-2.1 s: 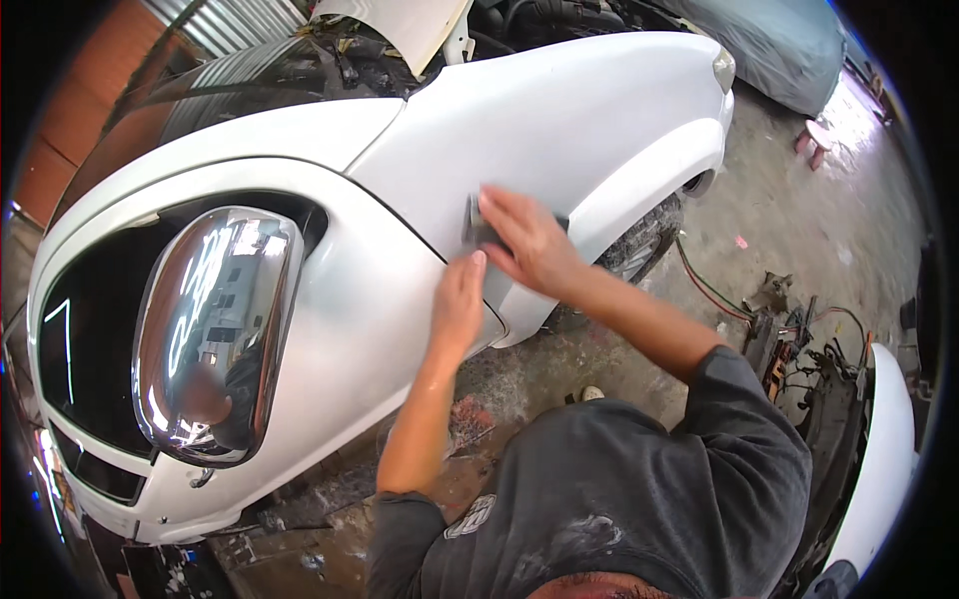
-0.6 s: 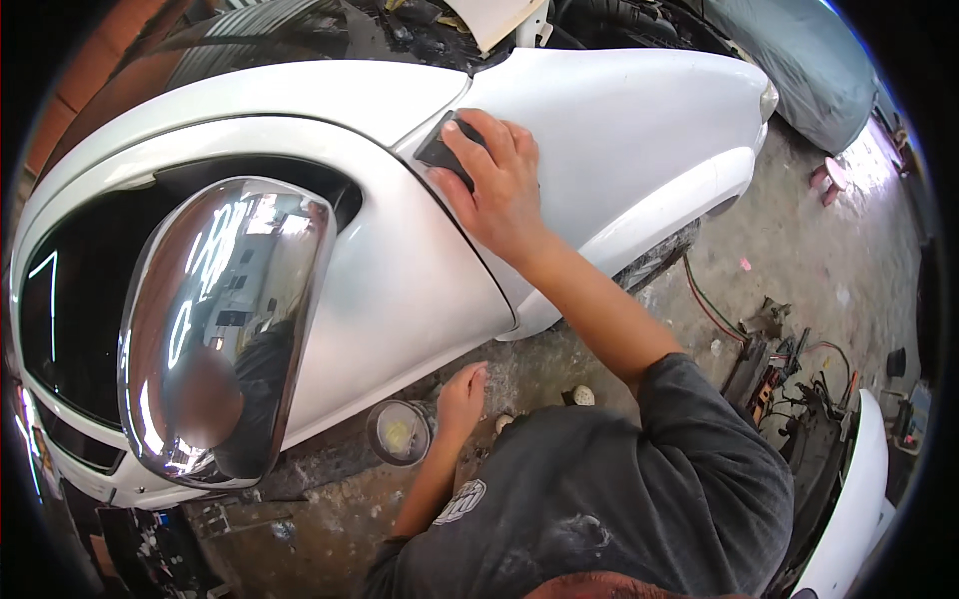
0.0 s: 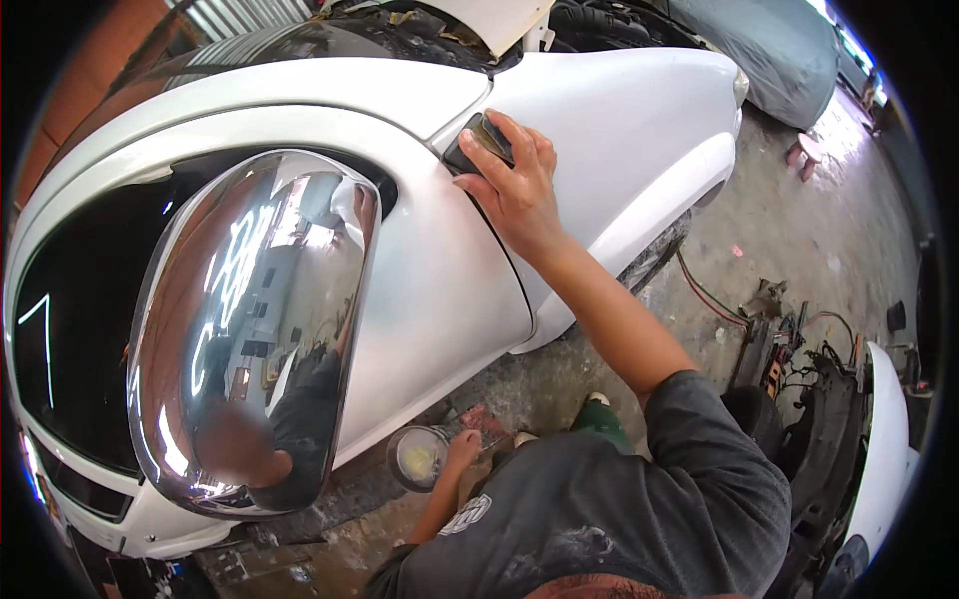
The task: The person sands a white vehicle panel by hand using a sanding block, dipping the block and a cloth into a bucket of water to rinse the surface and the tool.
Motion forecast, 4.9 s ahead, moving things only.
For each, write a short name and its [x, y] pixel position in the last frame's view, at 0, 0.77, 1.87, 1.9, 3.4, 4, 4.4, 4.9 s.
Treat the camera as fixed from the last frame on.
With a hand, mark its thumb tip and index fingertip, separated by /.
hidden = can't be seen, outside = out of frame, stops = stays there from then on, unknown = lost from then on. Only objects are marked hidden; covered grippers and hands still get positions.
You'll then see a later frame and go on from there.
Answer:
dark sanding block: [479, 145] [532, 220] [508, 178] [523, 203] [488, 161] [568, 75] [542, 173] [504, 149]
left hand: [477, 432]/[481, 434] [462, 454]/[466, 458] [468, 473]/[467, 470] [466, 464]/[467, 465] [478, 456]/[481, 460] [475, 467]/[472, 462] [470, 451]/[468, 459] [475, 457]/[475, 460]
right hand: [471, 181]/[468, 146] [510, 230]/[510, 206] [498, 196]/[498, 168] [507, 214]/[506, 190] [479, 187]/[467, 155] [576, 96]/[578, 70] [533, 188]/[530, 156] [493, 191]/[480, 162]

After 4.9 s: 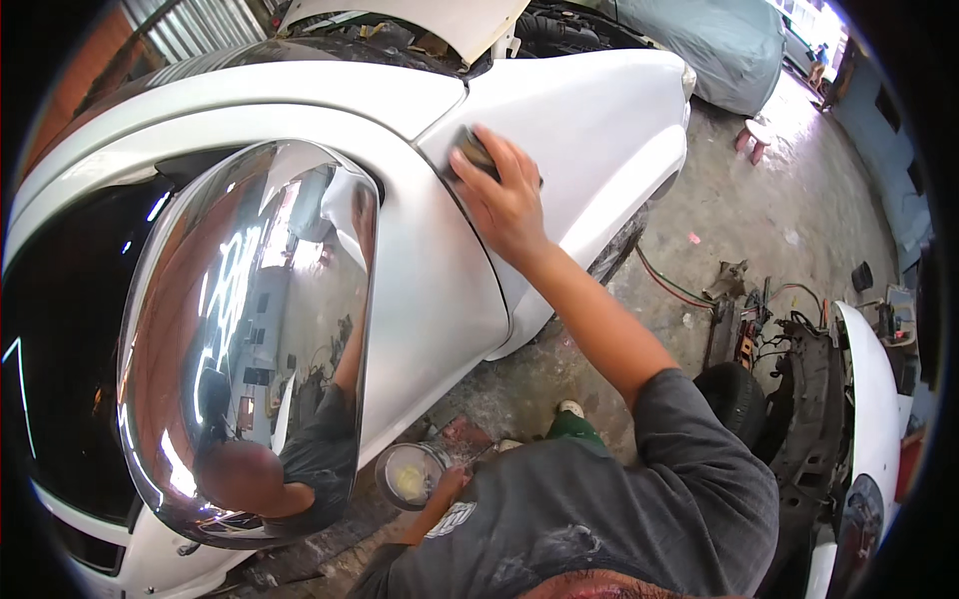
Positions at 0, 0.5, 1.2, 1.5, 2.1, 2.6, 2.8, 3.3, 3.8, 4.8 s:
dark sanding block: [479, 156] [449, 180] [643, 330] [647, 341] [675, 401] [667, 390] [664, 383] [668, 388] [670, 350] [687, 331]
left hand: [466, 470]/[465, 473] [476, 475]/[477, 480] [521, 298]/[473, 262] [467, 213]/[401, 172] [481, 247]/[428, 219] [486, 260]/[436, 234] [493, 272]/[445, 246] [506, 308]/[464, 288] [537, 334]/[507, 316] [664, 331]/[673, 296]
right hand: [468, 199]/[458, 170] [483, 204]/[476, 177] [638, 344]/[641, 323] [650, 354]/[650, 339] [672, 402]/[674, 400] [660, 391]/[664, 389] [658, 384]/[660, 380] [664, 391]/[664, 384] [666, 342]/[669, 334] [695, 308]/[679, 307]

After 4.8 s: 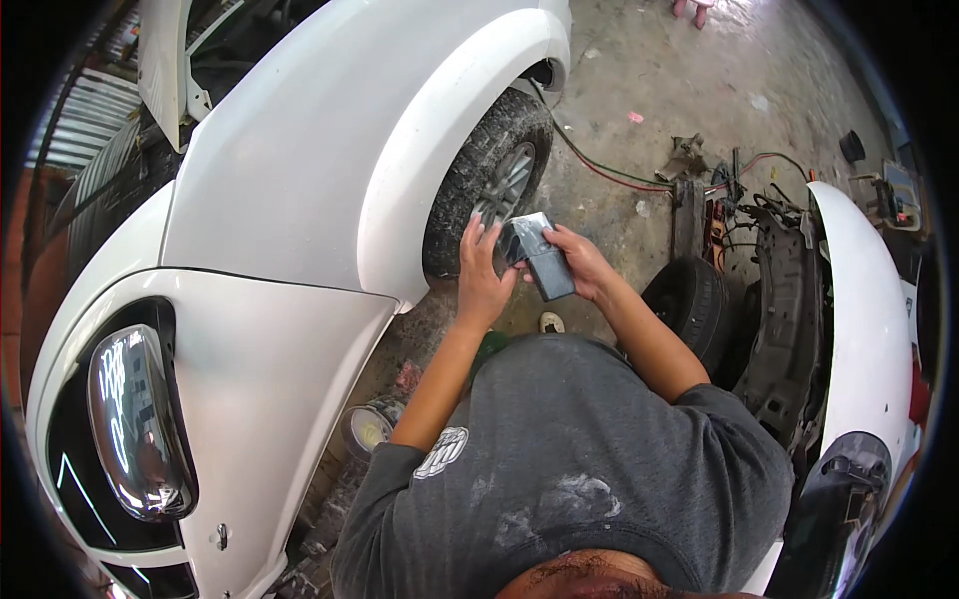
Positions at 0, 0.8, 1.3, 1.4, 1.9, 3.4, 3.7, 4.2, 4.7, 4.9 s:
dark sanding block: [542, 256] [510, 244] [498, 260] [486, 271] [417, 317] [383, 449] [376, 458] [440, 420] [483, 347] [473, 336]
left hand: [508, 264]/[498, 224] [486, 248]/[500, 244] [482, 262]/[486, 248] [468, 268]/[472, 255] [400, 325]/[408, 316] [386, 430]/[388, 433] [374, 434]/[376, 437] [440, 393]/[437, 398] [461, 336]/[459, 353] [436, 321]/[440, 333]
right hand: [547, 227]/[529, 229] [510, 265]/[522, 216] [501, 276]/[507, 225] [497, 269]/[505, 216] [433, 314]/[415, 309] [584, 437]/[586, 425] [598, 398]/[599, 388] [642, 275]/[645, 267] [397, 17]/[374, 3] [345, 27]/[302, 18]

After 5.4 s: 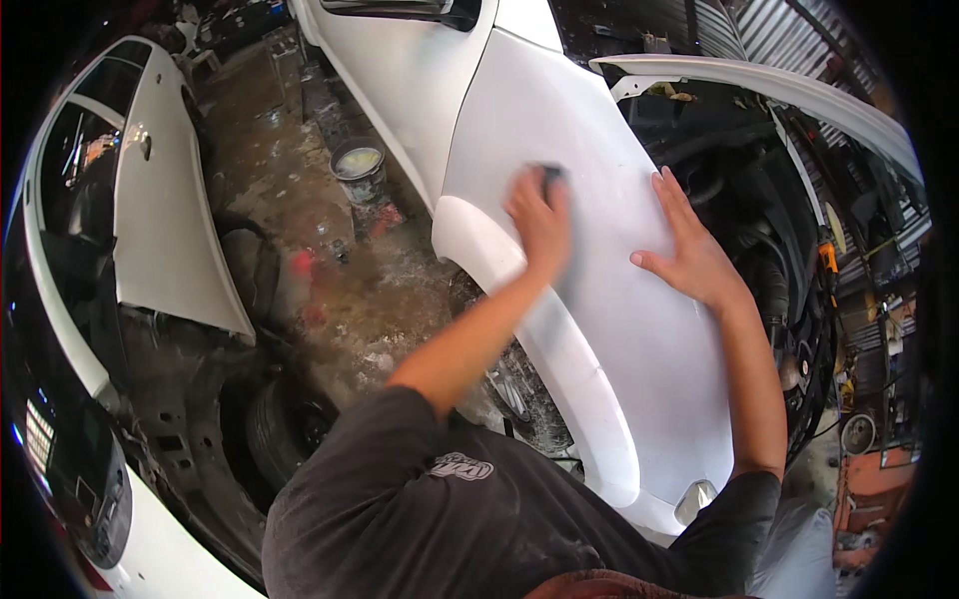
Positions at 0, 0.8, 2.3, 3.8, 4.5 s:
dark sanding block: [551, 184] [481, 124] [555, 235] [541, 117] [615, 183]
left hand: [563, 190]/[538, 171] [509, 109]/[489, 107] [552, 214]/[521, 197] [554, 116]/[537, 94] [619, 199]/[610, 177]
right hand: [644, 257]/[661, 178] [651, 225]/[664, 171] [650, 242]/[670, 181] [644, 235]/[666, 177] [662, 222]/[672, 174]

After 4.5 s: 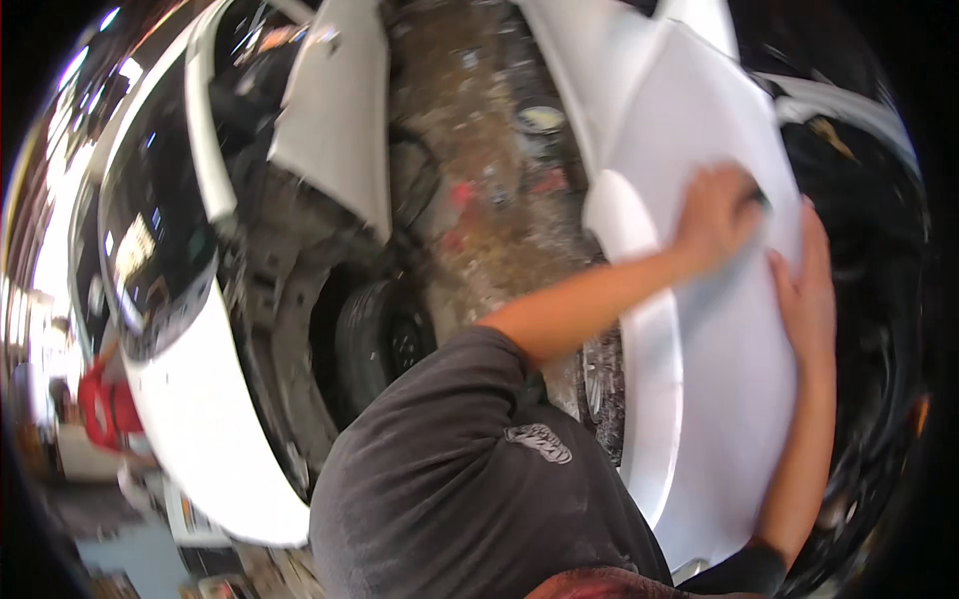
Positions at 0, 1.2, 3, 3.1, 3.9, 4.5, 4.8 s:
dark sanding block: [752, 199] [718, 107] [632, 138] [614, 121] [697, 193] [636, 54] [679, 88]
left hand: [752, 217]/[749, 191] [729, 126]/[704, 102] [667, 138]/[646, 127] [646, 110]/[628, 109] [705, 181]/[692, 144] [666, 52]/[649, 37] [688, 89]/[671, 60]

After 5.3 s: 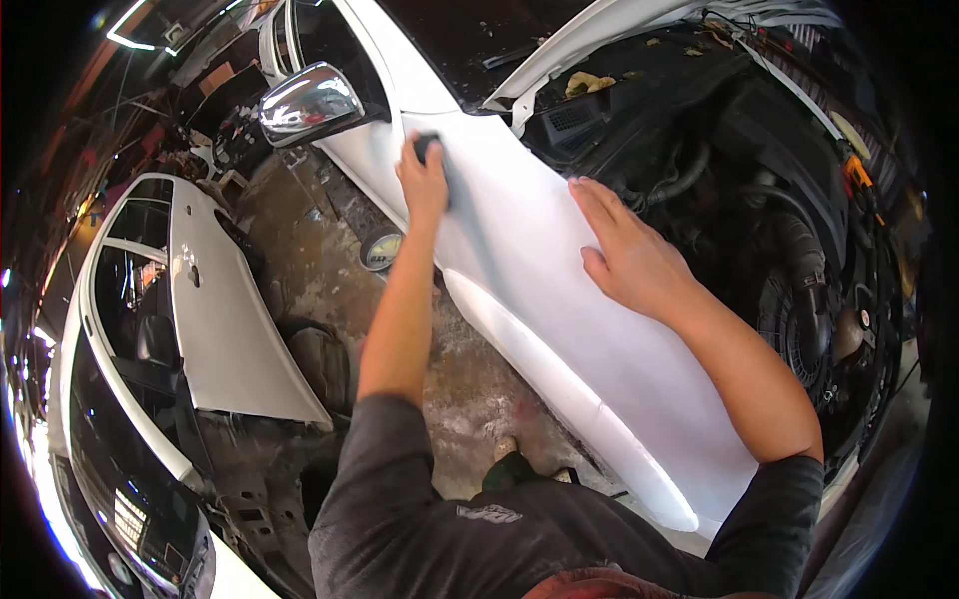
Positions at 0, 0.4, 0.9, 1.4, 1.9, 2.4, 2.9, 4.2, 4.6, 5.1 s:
dark sanding block: [430, 156] [458, 156] [421, 141] [444, 141] [450, 161] [452, 180] [463, 210] [319, 304] [400, 261] hidden
left hand: [446, 148]/[427, 136] [457, 151]/[436, 135] [441, 136]/[420, 122] [457, 149]/[435, 132] [459, 170]/[439, 148] [464, 188]/[444, 166] [475, 217]/[458, 190] [313, 310]/[313, 314] [338, 331]/[337, 336] [339, 355]/[339, 361]
right hand: [601, 250]/[587, 188] [604, 250]/[590, 186] [603, 253]/[587, 187] [620, 261]/[602, 196] [619, 251]/[639, 191] [617, 250]/[639, 192] [616, 246]/[640, 191] [323, 313]/[318, 291] [396, 262]/[404, 255] [414, 263]/[420, 265]

